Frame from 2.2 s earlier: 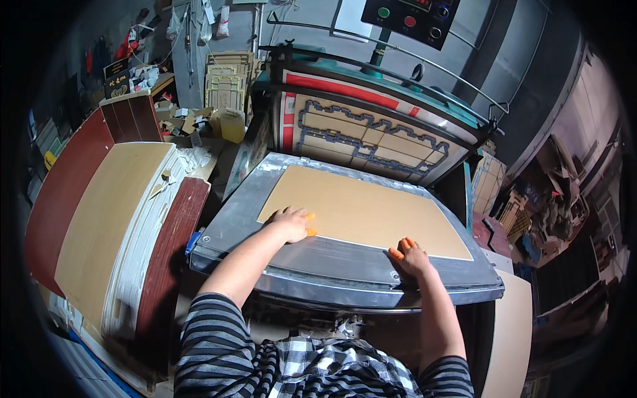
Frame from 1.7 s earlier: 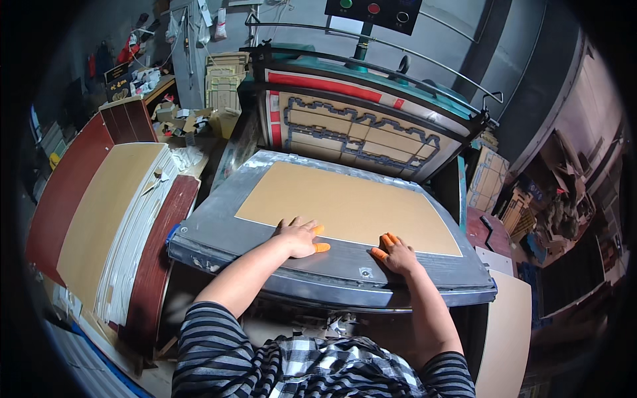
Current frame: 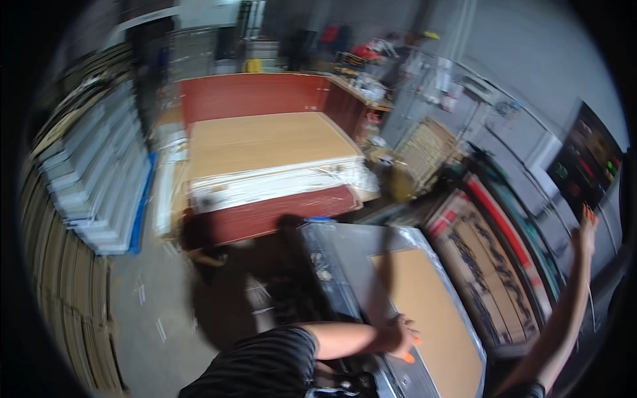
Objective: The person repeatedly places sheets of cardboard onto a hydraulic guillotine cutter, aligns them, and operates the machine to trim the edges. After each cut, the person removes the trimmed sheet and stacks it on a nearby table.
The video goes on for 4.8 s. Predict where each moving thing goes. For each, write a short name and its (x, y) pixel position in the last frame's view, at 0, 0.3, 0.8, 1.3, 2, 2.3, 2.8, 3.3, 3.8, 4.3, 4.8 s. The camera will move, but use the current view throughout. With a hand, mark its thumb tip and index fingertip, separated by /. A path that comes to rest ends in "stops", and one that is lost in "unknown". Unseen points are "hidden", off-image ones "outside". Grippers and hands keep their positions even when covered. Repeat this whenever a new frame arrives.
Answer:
brown cardboard sheet: (433, 323) (426, 300) hidden hidden hidden (453, 352) (393, 347) (286, 160) (187, 116) (354, 229) (354, 229)
left hand: (410, 362)/(414, 345) (426, 339)/(426, 327) (456, 353)/(458, 348) (379, 379)/(394, 374) (478, 333)/(496, 314) (396, 309)/(401, 285) (312, 322)/(331, 321) (244, 161)/(256, 153) (199, 175)/(200, 172) (217, 179)/(226, 170) (344, 222)/(359, 211)
right hand: (585, 233)/(589, 209) (560, 231)/(570, 212) outside outside outside outside outside/(411, 392) (363, 296)/(369, 269) (262, 189)/(266, 178) (376, 393)/(386, 390) unknown

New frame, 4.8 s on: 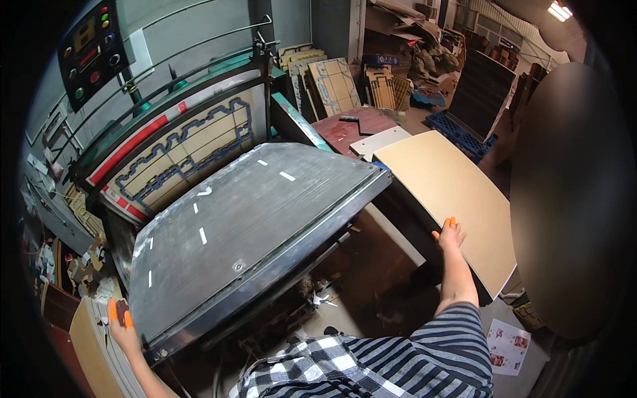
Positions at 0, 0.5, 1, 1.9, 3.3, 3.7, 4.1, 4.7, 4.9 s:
brown cardboard sheet: (458, 199) (461, 192) (385, 122) (174, 245) (183, 230) (185, 226) (188, 219) (175, 234) (180, 215)
left hand: (124, 317)/(113, 304) (165, 289)/(160, 275) (150, 292)/(141, 280) (186, 289)/(173, 280) (217, 264)/(204, 252) (228, 262)/(214, 250) (229, 267)/(216, 254) (233, 262)/(219, 249) (216, 236)/(210, 228)
right hand: (435, 233)/(450, 218) (436, 225)/(448, 212) (409, 135)/(405, 125) (249, 248)/(249, 226) (243, 235)/(239, 221) (239, 236)/(236, 221) (152, 133)/(140, 102) (120, 69)/(112, 53) (120, 115)/(99, 92)

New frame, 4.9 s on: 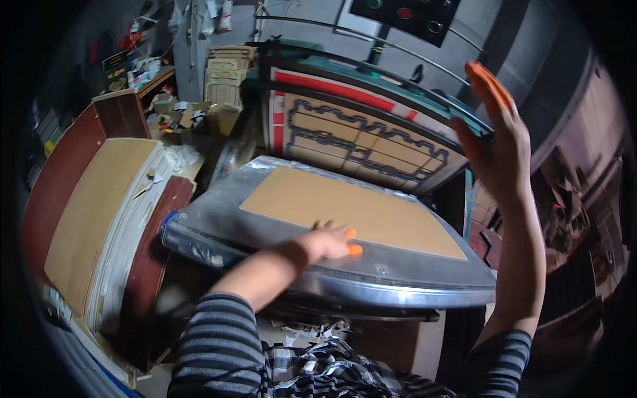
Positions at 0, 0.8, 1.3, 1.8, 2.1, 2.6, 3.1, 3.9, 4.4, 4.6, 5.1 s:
brown cardboard sheet: (353, 211) hidden hidden (392, 227) (354, 236) (329, 274) (85, 245) (87, 228) (93, 220) stops
brown cardboard sheet: (502, 345) (502, 345) (502, 345) (502, 345) (502, 345) (502, 345) (502, 345) (502, 345) (500, 361) (498, 363) (520, 354)
left hand: (355, 250)/(349, 234) (352, 273)/(358, 265) (360, 290)/(363, 278) (344, 213)/(343, 188) (296, 262)/(283, 240) (258, 307)/(264, 293) (61, 281)/(59, 258) (96, 279)/(97, 274) (132, 225)/(124, 202) (243, 225)/(253, 193) (330, 254)/(350, 229)
right hand: (458, 116)/(470, 71) (408, 335)/(415, 325) (414, 322)/(421, 309) (449, 324)/(457, 317) (437, 318)/(444, 309) (401, 320)/(400, 303) (254, 270)/(225, 243) (241, 331)/(231, 316) (465, 367)/(489, 364) (466, 375)/(472, 376) (507, 364)/(506, 368)

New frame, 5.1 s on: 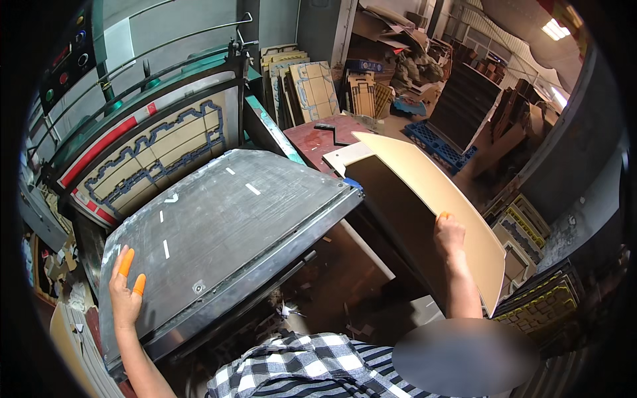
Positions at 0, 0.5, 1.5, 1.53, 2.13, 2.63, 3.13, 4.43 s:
brown cardboard sheet: (443, 199) (169, 171) (144, 248) (146, 245) (157, 236) (142, 244) (140, 249) hidden
left hand: (138, 279)/(129, 251) (125, 283)/(98, 263) (156, 299)/(142, 291) (156, 299)/(142, 292) (198, 280)/(186, 264) (201, 281)/(188, 266) (202, 277)/(189, 261) (118, 296)/(112, 278)
right hand: (440, 216)/(443, 221) (332, 210)/(324, 185) (210, 249)/(211, 234) (210, 249)/(211, 234) (203, 248)/(207, 235) (97, 98)/(96, 61) (88, 76)/(78, 53) (260, 285)/(256, 270)

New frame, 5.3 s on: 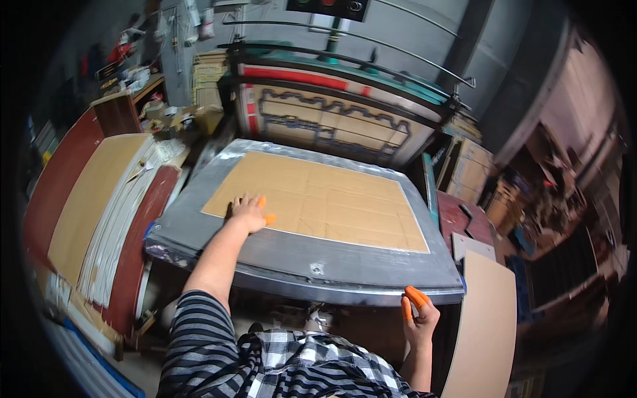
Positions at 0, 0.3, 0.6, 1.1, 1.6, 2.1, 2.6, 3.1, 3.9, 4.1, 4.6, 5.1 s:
brown cardboard sheet: (318, 201) (304, 218) (284, 217) (83, 188) (95, 207) (94, 197) stops
brown cardboard sheet: (486, 323) (486, 323) (486, 323) (486, 323) (486, 323) (486, 323) (479, 337) (526, 261) (313, 195) (307, 185) (314, 187) (308, 184)
left hand: (275, 216)/(263, 195) (272, 275)/(261, 240) (217, 237)/(215, 232) (47, 251)/(43, 235) (94, 255)/(91, 247) (92, 240)/(85, 224) (242, 191)/(247, 172) (319, 205)/(331, 186) (264, 225)/(258, 207) (265, 216)/(257, 198) (261, 212)/(251, 195) (322, 246)/(313, 225)
right hand: (404, 300)/(409, 291) (358, 284)/(375, 251) (352, 264)/(348, 257) (149, 179)/(130, 164) (140, 271)/(132, 259) (428, 293)/(442, 282) (448, 358)/(457, 359) (514, 331)/(518, 327) (355, 256)/(369, 238) (349, 238)/(363, 223) (338, 232)/(351, 220) (348, 146)/(359, 124)

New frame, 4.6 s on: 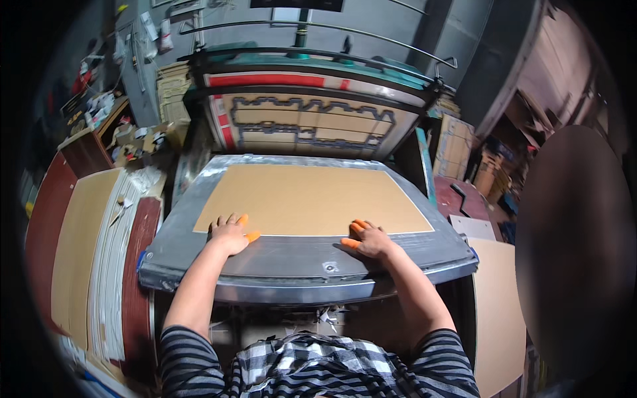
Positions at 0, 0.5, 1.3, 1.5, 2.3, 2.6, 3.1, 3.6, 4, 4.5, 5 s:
brown cardboard sheet: (311, 200) (304, 198) (308, 189) (246, 159) hidden hidden (329, 178) (308, 251) (235, 241) (69, 257) (85, 253)
left hand: (258, 235)/(244, 216) (329, 260)/(314, 237) (338, 237)/(325, 217) (325, 156)/(318, 141) (302, 281)/(299, 273) (285, 270)/(281, 256) (303, 155)/(291, 131) (272, 330)/(261, 298) (153, 272)/(155, 259) (69, 338)/(60, 325) (102, 309)/(96, 300)
right hand: (342, 241)/(352, 225) (341, 151)/(348, 125) (361, 83)/(357, 39) (420, 223)/(429, 175) (380, 196)/(385, 181) (374, 193)/(382, 179) (428, 293)/(435, 283) (377, 291)/(386, 257) (332, 279)/(321, 267) (101, 230)/(91, 220) (189, 309)/(177, 298)

